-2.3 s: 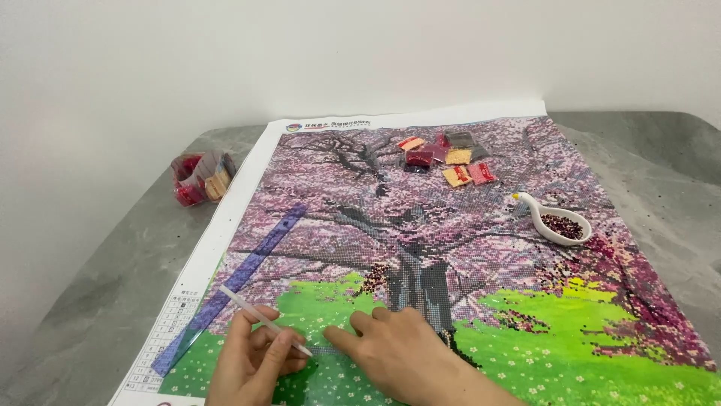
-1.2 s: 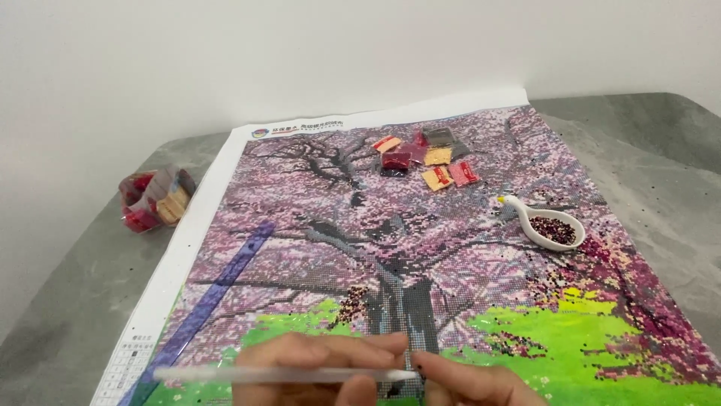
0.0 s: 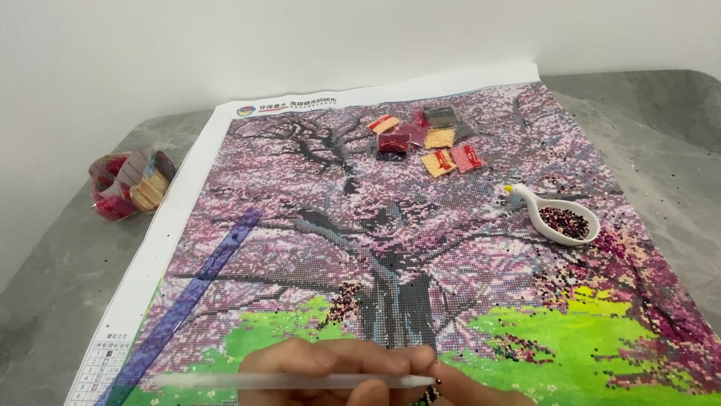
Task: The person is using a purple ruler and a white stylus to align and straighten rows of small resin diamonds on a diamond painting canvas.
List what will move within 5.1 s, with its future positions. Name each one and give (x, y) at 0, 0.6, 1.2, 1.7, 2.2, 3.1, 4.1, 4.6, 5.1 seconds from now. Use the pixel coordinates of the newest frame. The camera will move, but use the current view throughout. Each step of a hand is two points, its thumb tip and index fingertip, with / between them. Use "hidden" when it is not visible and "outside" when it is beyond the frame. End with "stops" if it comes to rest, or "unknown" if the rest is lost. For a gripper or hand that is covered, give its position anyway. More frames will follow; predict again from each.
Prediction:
white stylus pen: (293, 381) (336, 396) (337, 316) (350, 307) (288, 253) (371, 292) (376, 348) (378, 352) (376, 360)
left hand: (371, 381)/(327, 362) (399, 385)/(349, 383) (386, 335)/(360, 324) (390, 331)/(363, 311) (327, 282)/(304, 262) (387, 332)/(377, 304) (381, 386)/(373, 370) (384, 389)/(375, 374) (380, 388)/(376, 390)

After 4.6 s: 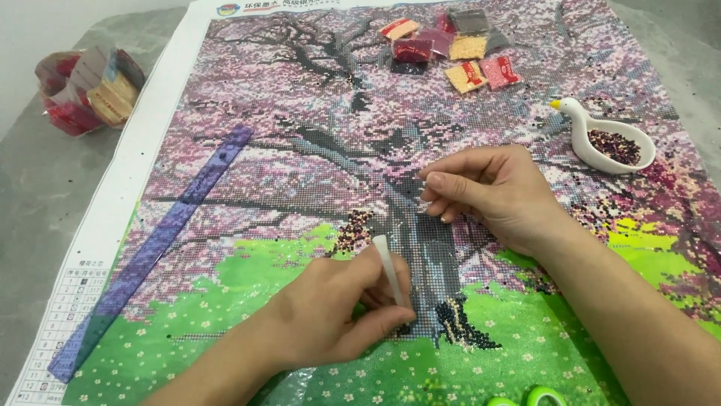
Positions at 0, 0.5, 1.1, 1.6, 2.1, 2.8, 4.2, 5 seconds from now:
white stylus pen: (392, 280) (391, 288) (394, 262) (396, 269) (393, 264) (377, 266) (276, 278) (276, 278)
translucent purple ruler: (154, 248) (154, 248) (154, 248) (154, 248) (154, 248) (154, 248) (179, 218) (413, 257)
left hand: (410, 315)/(398, 299) (408, 313)/(402, 315) (404, 295)/(410, 272) (409, 300)/(406, 293) (407, 301)/(402, 289) (398, 304)/(390, 289) (196, 248)/(175, 209) (315, 321)/(321, 291)
right hand: (431, 182)/(420, 176) (431, 183)/(420, 176) (431, 180)/(420, 175) (430, 181)/(421, 176) (431, 181)/(420, 174) (431, 182)/(419, 175) (437, 167)/(431, 167) (545, 170)/(542, 191)

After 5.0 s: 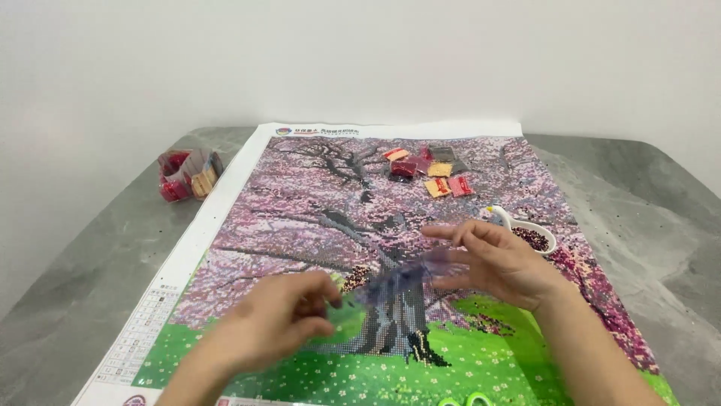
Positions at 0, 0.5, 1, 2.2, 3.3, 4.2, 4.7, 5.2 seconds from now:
white stylus pen: (300, 307) (300, 307) (300, 307) (300, 307) (300, 307) (312, 295) (350, 225) (346, 238)
translucent purple ruler: (389, 284) (404, 361) (414, 352) (396, 354) (403, 360) (227, 285) stops
left hand: (327, 328)/(332, 310) (403, 367)/(393, 354) (396, 362)/(395, 357) (364, 365)/(369, 347) (367, 379)/(372, 344) (303, 306)/(305, 291) (357, 236)/(360, 231) (346, 235)/(345, 232)
right hand: (460, 243)/(460, 255) (463, 329)/(462, 341) (428, 354)/(444, 359) (417, 352)/(440, 356) (445, 293)/(439, 295) (418, 254)/(420, 242) (397, 266)/(395, 250) (390, 268)/(390, 254)

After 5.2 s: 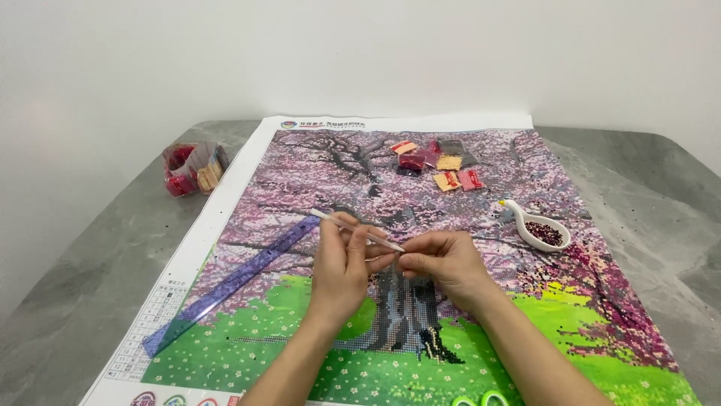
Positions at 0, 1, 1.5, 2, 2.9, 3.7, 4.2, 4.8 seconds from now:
white stylus pen: (358, 231) (344, 226) (351, 229) (366, 249) (166, 327) (173, 325) (276, 350) (126, 320)
left hand: (357, 228)/(356, 225) (336, 220)/(345, 216) (347, 228)/(352, 223) (363, 245)/(371, 244) (169, 327)/(163, 313) (172, 317)/(176, 314) (281, 340)/(293, 346) (137, 318)/(133, 313)
right hand: (401, 262)/(401, 248) (413, 241)/(412, 236) (396, 261)/(395, 256) (412, 249)/(406, 249) (435, 260)/(429, 255) (423, 266)/(426, 263) (417, 271)/(420, 267) (419, 270)/(422, 269)

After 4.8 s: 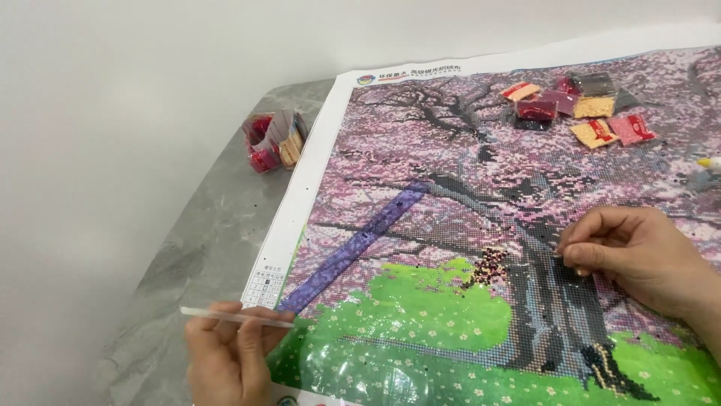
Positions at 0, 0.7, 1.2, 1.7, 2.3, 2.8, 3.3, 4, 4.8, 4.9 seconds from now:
white stylus pen: (238, 318) (257, 324) (262, 323) (254, 321) (260, 320) (263, 321) (252, 327) (260, 324) (277, 332) (282, 330)
left hand: (248, 317)/(243, 309) (263, 323)/(260, 314) (268, 322)/(265, 314) (259, 320)/(258, 314) (264, 322)/(262, 314) (271, 321)/(264, 315) (261, 321)/(257, 317) (269, 323)/(263, 318) (284, 340)/(288, 340) (289, 344)/(293, 346)

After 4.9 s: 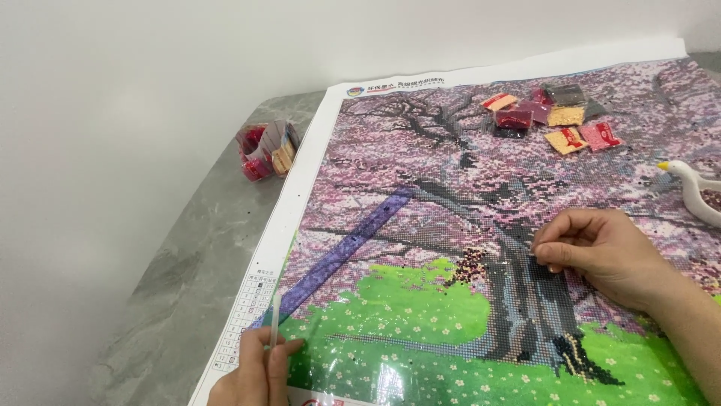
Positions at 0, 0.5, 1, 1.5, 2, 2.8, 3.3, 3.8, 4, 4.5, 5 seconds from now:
white stylus pen: (274, 329) (311, 337) (459, 218) (538, 203) (482, 205) (496, 223) (473, 219) (415, 229) (418, 229) (480, 247) (506, 283)
left hand: (280, 342)/(284, 345) (315, 350)/(316, 355) (470, 244)/(474, 241) (533, 232)/(522, 226) (501, 219)/(499, 219) (531, 230)/(523, 232) (476, 239)/(466, 249) (410, 246)/(401, 244) (415, 248)/(408, 245) (507, 271)/(506, 259) (530, 296)/(529, 296)
right hand: (536, 254)/(540, 250) (532, 252)/(539, 249) (544, 223)/(550, 225) (566, 200)/(562, 203) (566, 219)/(567, 225) (528, 271)/(532, 266) (598, 190)/(583, 209) (558, 219)/(552, 204) (565, 210)/(547, 200) (550, 222)/(541, 213) (552, 218)/(537, 212)

